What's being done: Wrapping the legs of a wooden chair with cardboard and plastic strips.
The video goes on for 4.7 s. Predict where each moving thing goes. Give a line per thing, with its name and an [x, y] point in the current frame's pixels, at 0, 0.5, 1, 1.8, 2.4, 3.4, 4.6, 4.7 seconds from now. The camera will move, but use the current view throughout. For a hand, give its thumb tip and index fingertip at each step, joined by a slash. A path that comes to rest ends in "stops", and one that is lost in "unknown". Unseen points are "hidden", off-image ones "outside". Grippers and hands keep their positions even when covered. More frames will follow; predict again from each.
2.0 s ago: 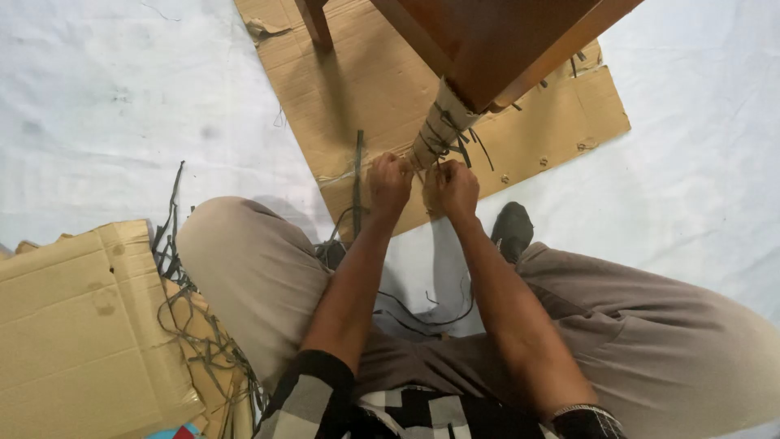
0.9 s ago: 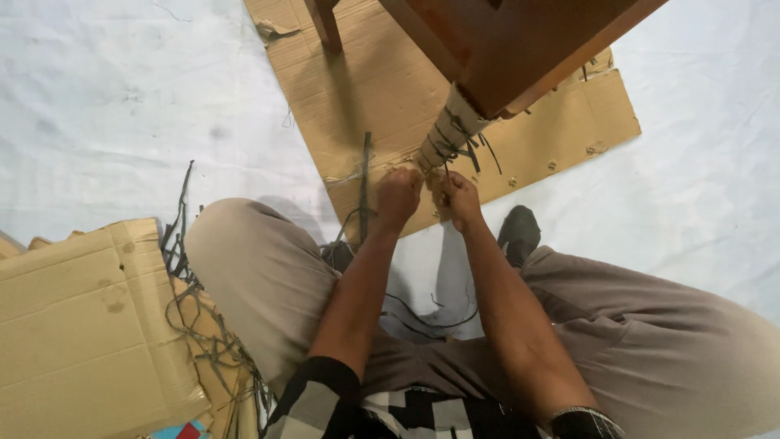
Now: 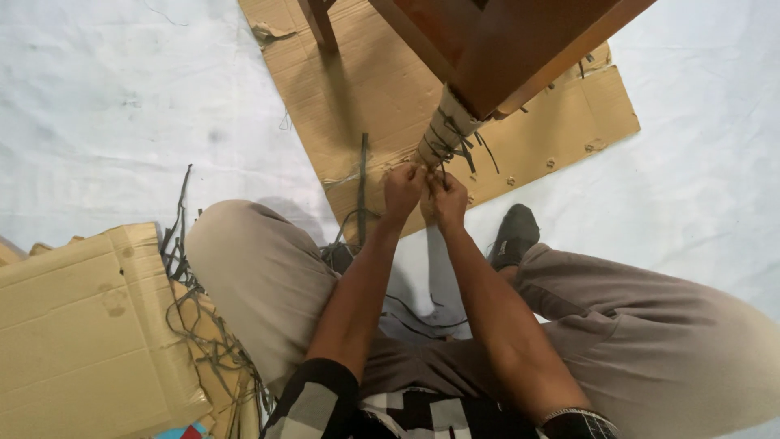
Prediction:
left hand: [422, 168]/[419, 177] [422, 170]/[418, 173] [421, 171]/[420, 171] [420, 173]/[422, 166] [415, 161]/[409, 157] [421, 172]/[420, 172] [427, 181]/[425, 178] [421, 178]/[418, 183]
right hand: [427, 174]/[427, 178] [429, 179]/[427, 180] [430, 177]/[431, 174] [425, 177]/[427, 170] [433, 179]/[434, 180] [427, 187]/[426, 188] [441, 210]/[444, 211] [443, 204]/[446, 205]

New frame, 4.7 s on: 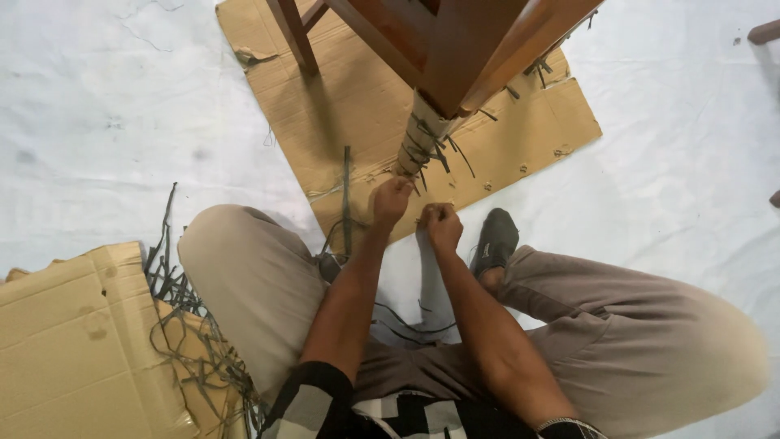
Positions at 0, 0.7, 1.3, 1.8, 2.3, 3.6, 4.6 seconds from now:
wooden chair: [453, 46] [453, 46] [488, 5] [534, 3] outside [517, 0] [519, 31]
black plastic strip: [419, 176] [432, 197] [432, 197] [432, 197] [432, 197] hidden hidden
large flat cardboard mat: [390, 104] [390, 104] [390, 104] [429, 112] [445, 112] [441, 115] [446, 119]
left hand: [410, 184]/[408, 189] [349, 19]/[357, 6] outside outside outside [371, 98]/[378, 97] [443, 170]/[456, 145]
right hand: [432, 209]/[435, 210] [551, 96]/[548, 75] [510, 92]/[506, 72] [615, 101]/[619, 15] [763, 84]/[694, 50] [617, 52]/[686, 43] [624, 62]/[669, 33]

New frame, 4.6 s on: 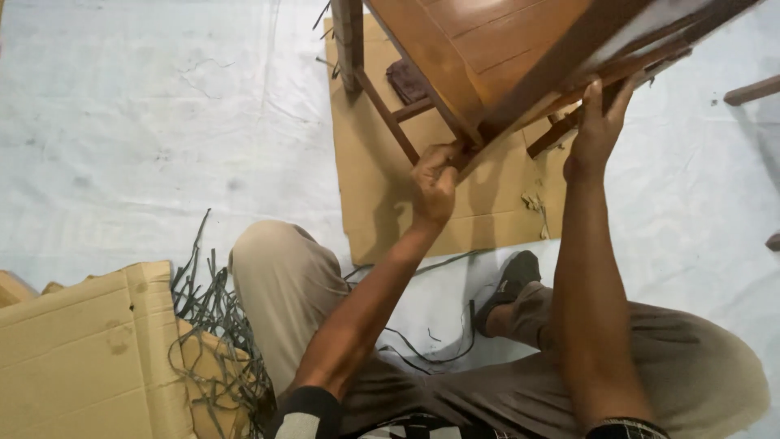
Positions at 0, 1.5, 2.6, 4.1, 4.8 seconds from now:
wooden chair: [512, 67] [141, 286] stops
large flat cardboard mat: [451, 140] [265, 230] stops
left hand: [449, 171]/[460, 150] [383, 255]/[387, 251] [299, 292]/[302, 283] [235, 396]/[226, 415] [239, 349]/[249, 356]
right hand: [596, 87]/[630, 66] [418, 239]/[415, 247] [306, 284]/[312, 290] [284, 332]/[288, 330] [291, 348]/[287, 341]

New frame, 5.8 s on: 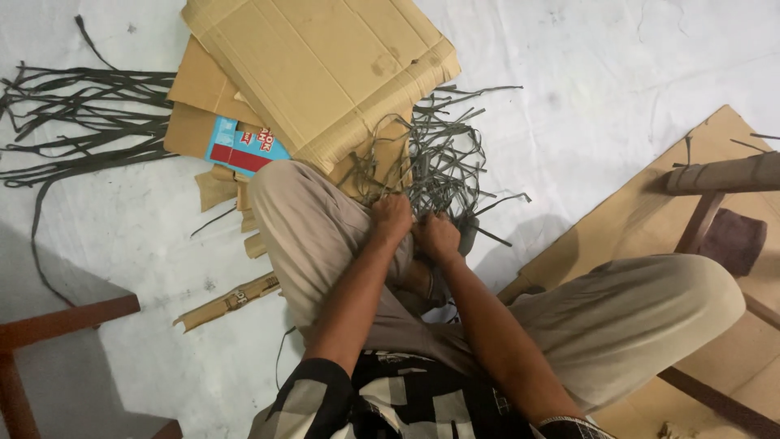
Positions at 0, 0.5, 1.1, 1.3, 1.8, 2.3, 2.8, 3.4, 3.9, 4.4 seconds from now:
long folded cardboard strip: hidden [419, 207] [440, 190] [450, 188] [560, 201] [631, 171] [675, 261] [672, 328] [672, 399] [676, 423]
black plastic strip: [423, 216] [449, 207] [478, 212] [490, 214] [527, 221] [566, 255] [614, 297] [652, 428] outside outside
left hand: [403, 209]/[399, 215] [403, 189]/[400, 196] [438, 164]/[436, 159] [447, 160]/[447, 156] [488, 219]/[506, 206] [566, 211]/[584, 172] [656, 292]/[654, 256] [665, 372]/[660, 334] [663, 429]/[672, 382] outside/[687, 415]
right hand: [415, 228]/[428, 225] [448, 207]/[448, 208] [467, 186]/[454, 183] [474, 179]/[463, 189] [622, 189]/[614, 172] [607, 219]/[593, 210] [658, 291]/[647, 290] outside outside outside

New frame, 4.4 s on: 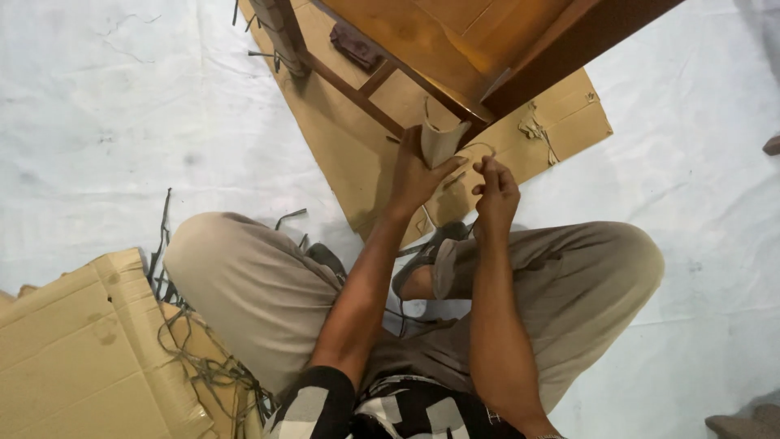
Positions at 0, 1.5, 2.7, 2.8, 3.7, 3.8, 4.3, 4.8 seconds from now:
black plastic strip: [481, 148] [457, 194] [464, 163] [464, 160] [471, 162] [469, 162] [452, 149] [441, 137]
left hand: [467, 163]/[436, 137] [466, 169]/[438, 133] [469, 159]/[435, 117] [478, 158]/[434, 111] [475, 154]/[464, 138] [473, 157]/[462, 135] [448, 171]/[450, 116] [439, 138]/[435, 135]
right hand: [493, 160]/[485, 159] [479, 210]/[489, 205] [457, 165]/[458, 141] [456, 162]/[457, 145] [488, 143]/[480, 123] [477, 149]/[475, 122] [448, 155]/[464, 117] [448, 147]/[467, 110]

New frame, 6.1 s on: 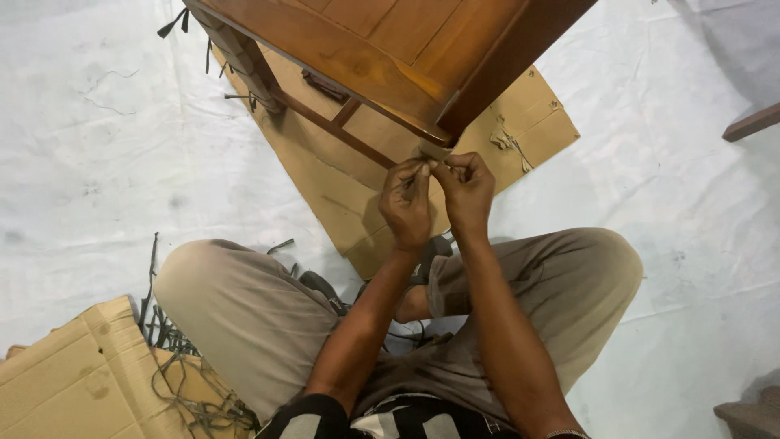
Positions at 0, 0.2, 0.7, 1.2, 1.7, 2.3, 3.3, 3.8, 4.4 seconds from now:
left hand: [425, 167]/[427, 168] [421, 166]/[421, 169] [431, 163]/[431, 167] [434, 160]/[436, 166] [436, 163]/[434, 160] [432, 167]/[430, 162] [425, 174]/[424, 174] [436, 153]/[438, 155] [437, 167]/[438, 153]
right hand: [431, 164]/[444, 161] [430, 162]/[442, 161] [431, 164]/[434, 163] [440, 173]/[435, 171] [459, 157]/[448, 156] [442, 151]/[434, 158] [448, 164]/[440, 152] stops

